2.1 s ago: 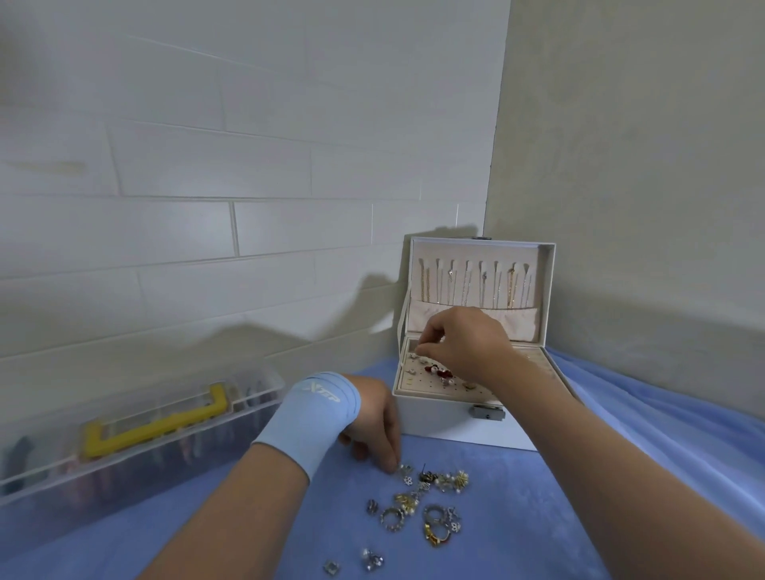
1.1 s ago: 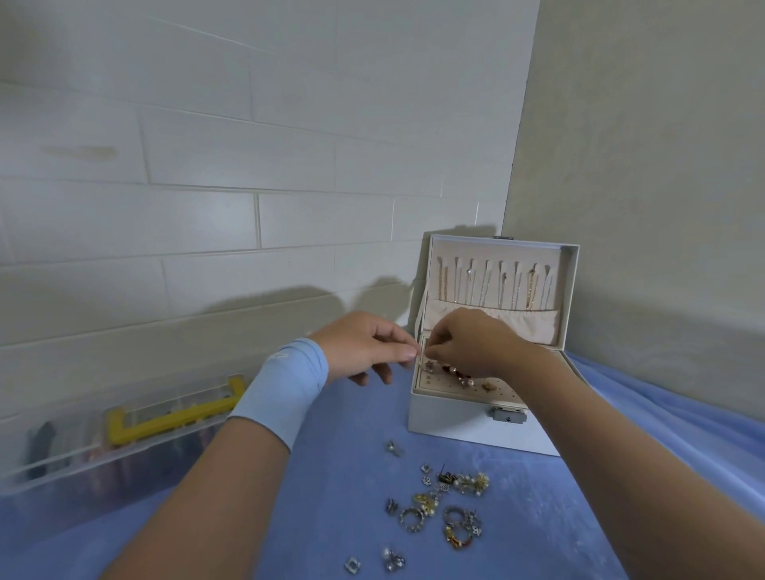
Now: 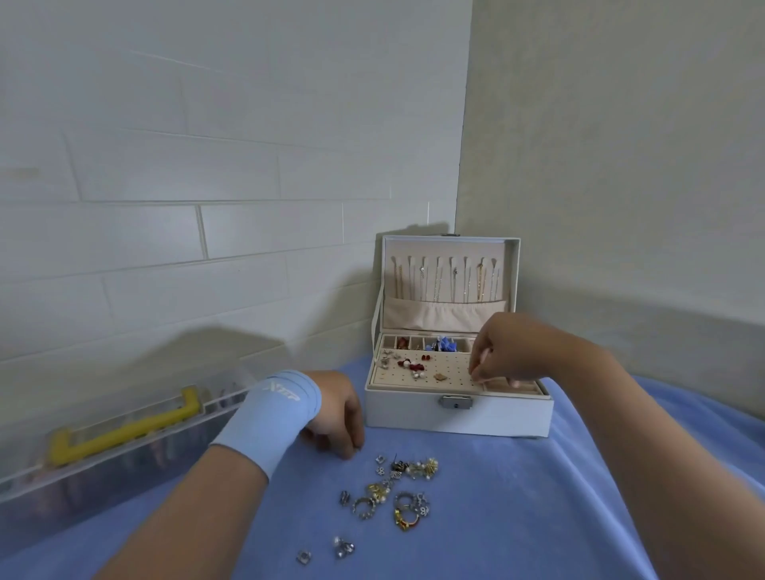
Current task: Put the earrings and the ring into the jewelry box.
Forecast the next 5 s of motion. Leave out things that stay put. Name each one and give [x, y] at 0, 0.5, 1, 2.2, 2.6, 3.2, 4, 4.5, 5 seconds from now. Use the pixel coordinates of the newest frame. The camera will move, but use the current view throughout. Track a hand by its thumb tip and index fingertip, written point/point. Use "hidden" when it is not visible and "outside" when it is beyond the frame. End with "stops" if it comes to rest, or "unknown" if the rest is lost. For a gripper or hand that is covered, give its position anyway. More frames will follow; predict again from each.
silver crystal earring: [355, 451] [395, 380] [398, 339] [384, 343] [384, 350] [382, 363] stops
small rhinestone earring: [380, 459] [380, 459] [380, 459] [380, 463] [377, 369] [379, 337] [383, 314] [391, 369] [395, 378]
silver flower earring: [380, 470] [380, 470] [380, 470] [380, 466] [379, 417] [376, 344] hidden hidden [379, 348]
left hand: [351, 455]/[359, 450] [391, 383]/[406, 385] [399, 341]/[405, 341] [376, 459]/[383, 455] [374, 371]/[379, 369] [377, 339]/[379, 336] [379, 315]/[381, 312] [367, 339]/[376, 334] [374, 343]/[374, 334]
right hand: [471, 380]/[473, 380] [454, 371]/[456, 369] [403, 343]/[400, 337] [382, 336]/[388, 341] [374, 334]/[371, 345] [384, 345]/[382, 336] [390, 319]/[390, 317] [392, 363]/[393, 365] [390, 354]/[390, 354]

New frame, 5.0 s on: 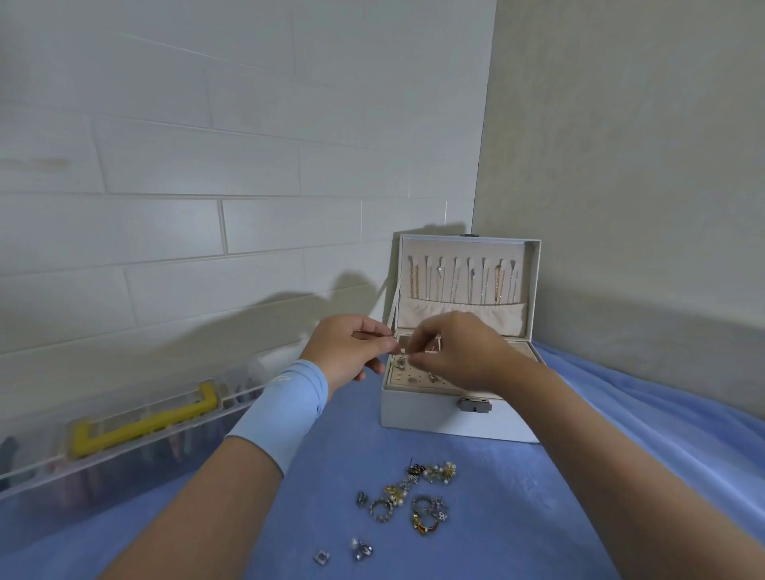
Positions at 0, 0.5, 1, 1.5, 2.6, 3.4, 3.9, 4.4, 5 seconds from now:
silver flower earring: [398, 348] [401, 335] [416, 371] [416, 375] hidden [434, 376] stops
dark silver earring: [362, 499] [362, 499] [362, 499] [362, 499] [362, 499] [363, 493] [395, 357] [415, 325] [410, 339]
bronze stud earring: [415, 470] [415, 470] [415, 470] [415, 470] [391, 406] hidden hidden hidden hidden
left hand: [392, 343]/[392, 334] [400, 338]/[399, 333] [407, 371]/[415, 373] [408, 373]/[421, 378] [395, 420]/[395, 420] [345, 408]/[351, 403] [383, 365]/[390, 370] [415, 333]/[415, 337] [380, 323]/[397, 321]
right hand: [408, 354]/[408, 354] [403, 338]/[402, 334] [423, 361]/[418, 365] [420, 365]/[418, 374] [394, 399]/[400, 414] [357, 485]/[356, 480] [394, 346]/[398, 363] [419, 332]/[417, 329] [407, 334]/[410, 338]

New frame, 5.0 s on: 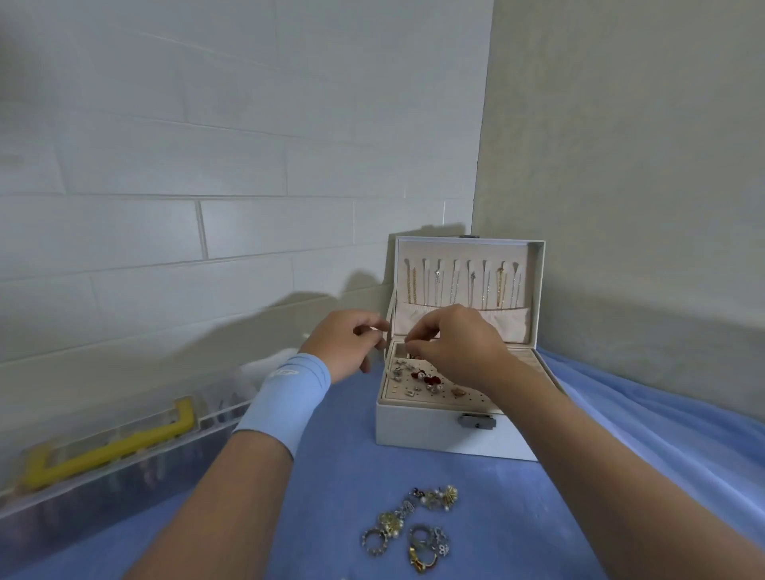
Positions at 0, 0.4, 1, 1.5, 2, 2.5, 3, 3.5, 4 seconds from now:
dark silver earring: [406, 349] [396, 355] [395, 362] [403, 366] stops
bronze stud earring: hidden hidden hidden [393, 325] [408, 317] [420, 314] [465, 387] [465, 392] [473, 400]
left hand: [374, 332]/[392, 330] [368, 346]/[386, 349] [372, 343]/[383, 338] [391, 324]/[392, 318] [403, 319]/[408, 320] [420, 307]/[426, 325] [460, 382]/[463, 383] stops
right hand: [403, 343]/[406, 348] [399, 352]/[399, 357] [394, 350]/[412, 363] [400, 335]/[394, 322] [413, 317]/[412, 310] [426, 320]/[423, 315] [470, 381]/[470, 382] [470, 387]/[474, 386] [455, 376]/[477, 396]

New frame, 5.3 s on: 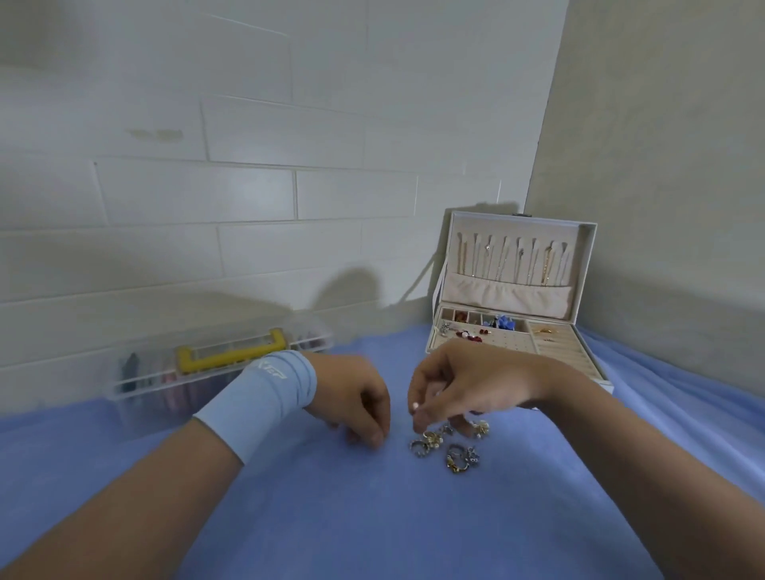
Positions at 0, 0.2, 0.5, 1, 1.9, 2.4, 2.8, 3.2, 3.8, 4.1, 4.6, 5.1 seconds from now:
square silver earring: [382, 440] [418, 363] [452, 284] hidden hidden hidden hidden [461, 290] [463, 279] [460, 291] [457, 338] [457, 344]
silver and pearl earring: [416, 409] [435, 340] [456, 278] [476, 271] [469, 295] [476, 309] [481, 347] stops
left hand: [382, 439]/[383, 436] [415, 363]/[418, 363] [454, 286]/[464, 296] [472, 277]/[479, 277] [468, 296]/[473, 307] [456, 296]/[467, 302] [461, 289]/[463, 296] [462, 286]/[464, 292] [466, 274]/[469, 290] [457, 288]/[461, 302] [450, 342]/[460, 341] [450, 340]/[460, 342]
right hand: [420, 420]/[420, 414] [436, 363]/[428, 341] [462, 281]/[458, 279] [483, 266]/[480, 263] [471, 291]/[473, 294] [481, 311]/[482, 312] [482, 344]/[485, 343] [479, 333]/[480, 334] [472, 279]/[470, 277] [466, 291]/[467, 294] [464, 333]/[462, 337] [460, 340]/[464, 348]

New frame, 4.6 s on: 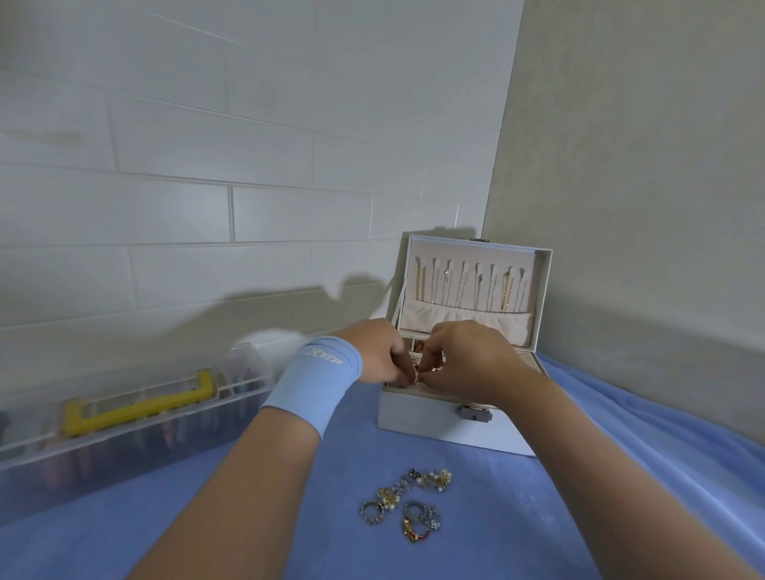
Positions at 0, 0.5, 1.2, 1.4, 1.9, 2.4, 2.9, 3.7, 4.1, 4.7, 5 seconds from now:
small dark stud earring: [414, 474] [414, 474] [416, 449] [417, 442] [419, 423] [414, 370] [416, 341] [441, 308] [458, 336] [453, 358] [452, 354]
round silver earring: [403, 483] [403, 483] [403, 483] [401, 487] [397, 460] [399, 380] [409, 348] [427, 329] stops
left hand: [408, 379]/[419, 377] [408, 376]/[419, 378] [388, 471]/[386, 465] [404, 484]/[394, 475] [400, 460]/[399, 460] [398, 379]/[412, 387] [412, 344]/[419, 352] [439, 307]/[446, 315] [428, 318]/[438, 322] [426, 325]/[430, 323] [430, 325]/[431, 324]
right hand: [423, 368]/[421, 372] [418, 376]/[423, 386] [409, 468]/[405, 464] [418, 457]/[411, 464] [424, 419]/[419, 427] [422, 377]/[408, 374] [419, 344]/[414, 344] [442, 303]/[444, 302] [459, 331]/[458, 332] [458, 351]/[456, 361] [454, 349]/[454, 358]

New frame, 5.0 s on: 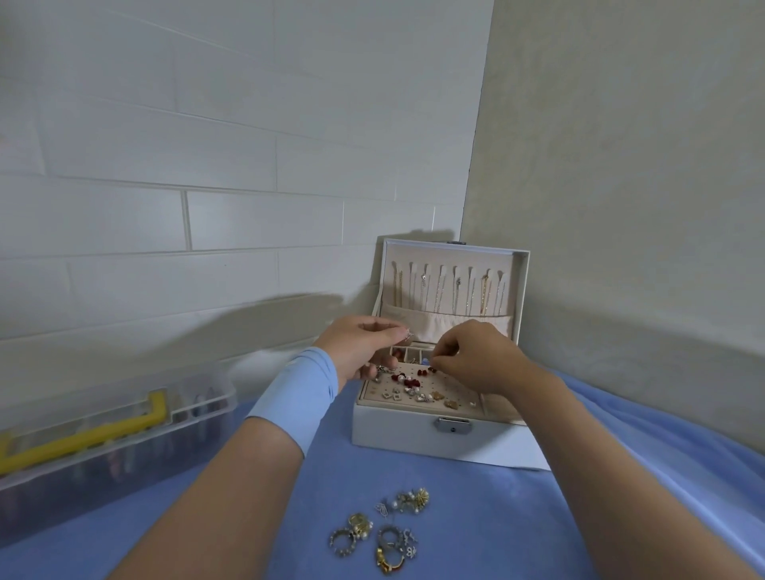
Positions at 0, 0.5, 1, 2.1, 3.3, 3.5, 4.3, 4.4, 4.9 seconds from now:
round silver earring: [408, 332] [408, 314] [409, 347] hidden hidden hidden hidden hidden hidden
small crystal earring: [392, 505] [392, 505] [392, 505] [392, 505] [381, 390] [385, 398] [398, 356] [395, 357] [390, 362]
small pearl earring: [382, 508] [382, 508] [382, 508] [382, 508] [382, 508] [382, 508] [386, 481] [377, 445] [378, 332]
left hand: [405, 333]/[406, 331] [403, 314]/[410, 320] [383, 349]/[392, 351] [387, 382]/[384, 381] [379, 383]/[383, 397] [385, 406]/[386, 426] [383, 477]/[394, 477] [373, 447]/[384, 444] [376, 335]/[383, 333]
right hand: [432, 357]/[432, 366] [413, 313]/[411, 312] [409, 343]/[408, 346] [397, 411]/[390, 414] [378, 405]/[385, 387] [392, 401]/[387, 396] [400, 352]/[399, 356] [400, 353]/[398, 356] [389, 357]/[391, 358]

